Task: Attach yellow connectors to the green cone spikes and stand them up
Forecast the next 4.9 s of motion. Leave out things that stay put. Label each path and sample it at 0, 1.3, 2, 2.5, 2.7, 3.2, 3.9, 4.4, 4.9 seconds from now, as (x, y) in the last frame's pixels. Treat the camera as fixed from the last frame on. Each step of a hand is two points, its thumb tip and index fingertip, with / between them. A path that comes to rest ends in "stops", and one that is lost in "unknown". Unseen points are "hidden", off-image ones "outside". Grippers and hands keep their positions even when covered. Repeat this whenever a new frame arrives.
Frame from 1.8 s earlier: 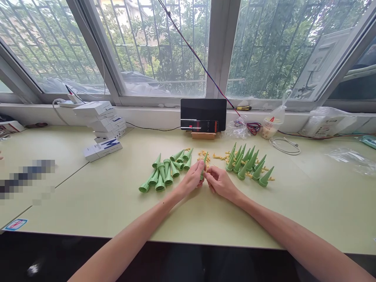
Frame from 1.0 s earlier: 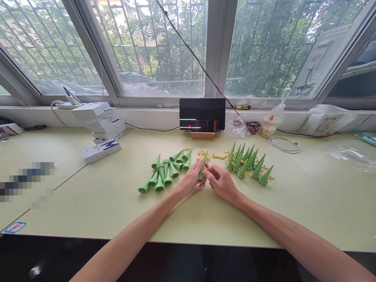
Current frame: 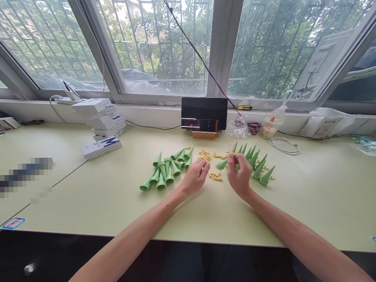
left hand: (210, 164)/(208, 173) (212, 167)/(208, 178) (211, 169)/(204, 179) (210, 170)/(205, 180) (206, 166)/(204, 173) (195, 168)/(199, 169) (193, 168)/(199, 167) (196, 168)/(201, 165) (195, 169)/(202, 165)
right hand: (231, 156)/(229, 162) (220, 162)/(218, 159) (213, 165)/(209, 159) (213, 165)/(209, 162) (214, 164)/(209, 163) (212, 166)/(210, 166) stops

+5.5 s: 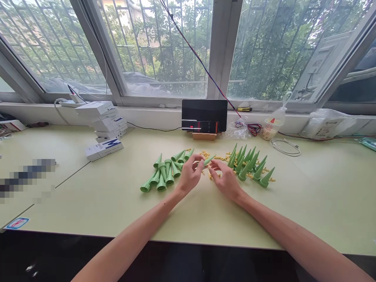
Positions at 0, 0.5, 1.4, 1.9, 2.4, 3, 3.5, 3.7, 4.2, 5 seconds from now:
green cone spike: (207, 161) (206, 162) (200, 159) (200, 160) (200, 161) (208, 166) (205, 166) (205, 166) (204, 163) (205, 163)
left hand: (205, 160)/(205, 161) (202, 158)/(203, 161) (200, 156)/(197, 158) (199, 157)/(197, 159) (199, 159)/(198, 160) (208, 164)/(206, 164) (208, 164)/(206, 163) (208, 165)/(207, 163) stops
right hand: (211, 168)/(209, 162) (210, 169)/(208, 160) (210, 176)/(209, 176) (212, 171)/(208, 175) (214, 165)/(211, 168) (215, 164)/(213, 169) (213, 166)/(212, 169) (212, 167)/(211, 170) stops

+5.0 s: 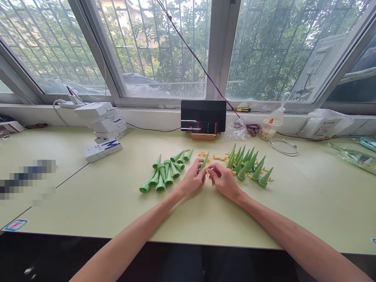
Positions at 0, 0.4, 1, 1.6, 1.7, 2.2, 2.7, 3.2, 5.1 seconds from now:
right hand: (210, 170)/(208, 172) (210, 169)/(207, 172) (207, 173)/(207, 173) (208, 171)/(206, 175) (207, 171)/(206, 176) (207, 171)/(206, 175) (208, 172)/(206, 176) (205, 175)/(202, 175) (204, 176)/(204, 182)

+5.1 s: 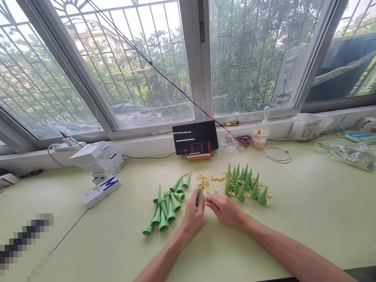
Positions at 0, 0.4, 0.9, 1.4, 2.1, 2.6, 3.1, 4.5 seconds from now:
right hand: (207, 203)/(209, 209) (206, 203)/(208, 209) (209, 201)/(208, 207) (209, 201)/(207, 206) (209, 200)/(207, 204) (209, 200)/(208, 205) (209, 203)/(206, 199) (209, 202)/(210, 207)

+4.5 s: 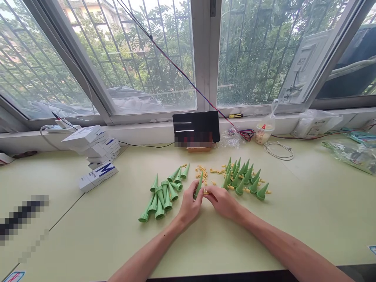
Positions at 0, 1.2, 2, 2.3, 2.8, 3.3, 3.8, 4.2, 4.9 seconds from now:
small yellow connector: (205, 193) (205, 193) (205, 192) (205, 192) (205, 192) (205, 193) (206, 191) (208, 188) (210, 186)
left hand: (204, 189)/(205, 182) (205, 189)/(206, 183) (205, 190)/(206, 184) (204, 189)/(206, 185) (204, 190)/(206, 188) (204, 189)/(206, 188) (203, 188)/(206, 190) (202, 186)/(207, 190) (205, 190)/(204, 196)
right hand: (205, 194)/(206, 198) (205, 194)/(206, 199) (206, 194)/(207, 200) (206, 195)/(210, 202) (207, 194)/(212, 203) (207, 194)/(212, 203) (208, 191)/(212, 201) (210, 189)/(213, 198) (212, 186)/(215, 196)

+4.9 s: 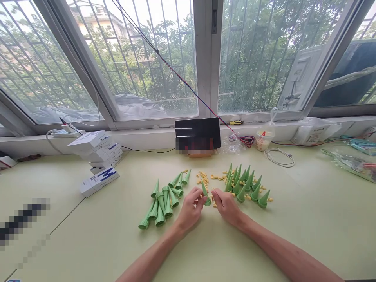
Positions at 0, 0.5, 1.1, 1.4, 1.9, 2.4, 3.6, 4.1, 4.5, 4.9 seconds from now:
left hand: (206, 196)/(206, 203) (209, 200)/(209, 201) (207, 198)/(209, 193) (206, 198)/(207, 192) (205, 197)/(205, 190) (206, 199)/(206, 191) (208, 206)/(209, 193) stops
right hand: (213, 192)/(217, 203) (213, 193)/(216, 204) (211, 194)/(216, 205) (210, 195)/(212, 203) (209, 198)/(207, 195) (208, 198)/(211, 204) (210, 197)/(212, 206) (209, 199)/(214, 208) (208, 200)/(212, 209) (208, 199)/(207, 205)

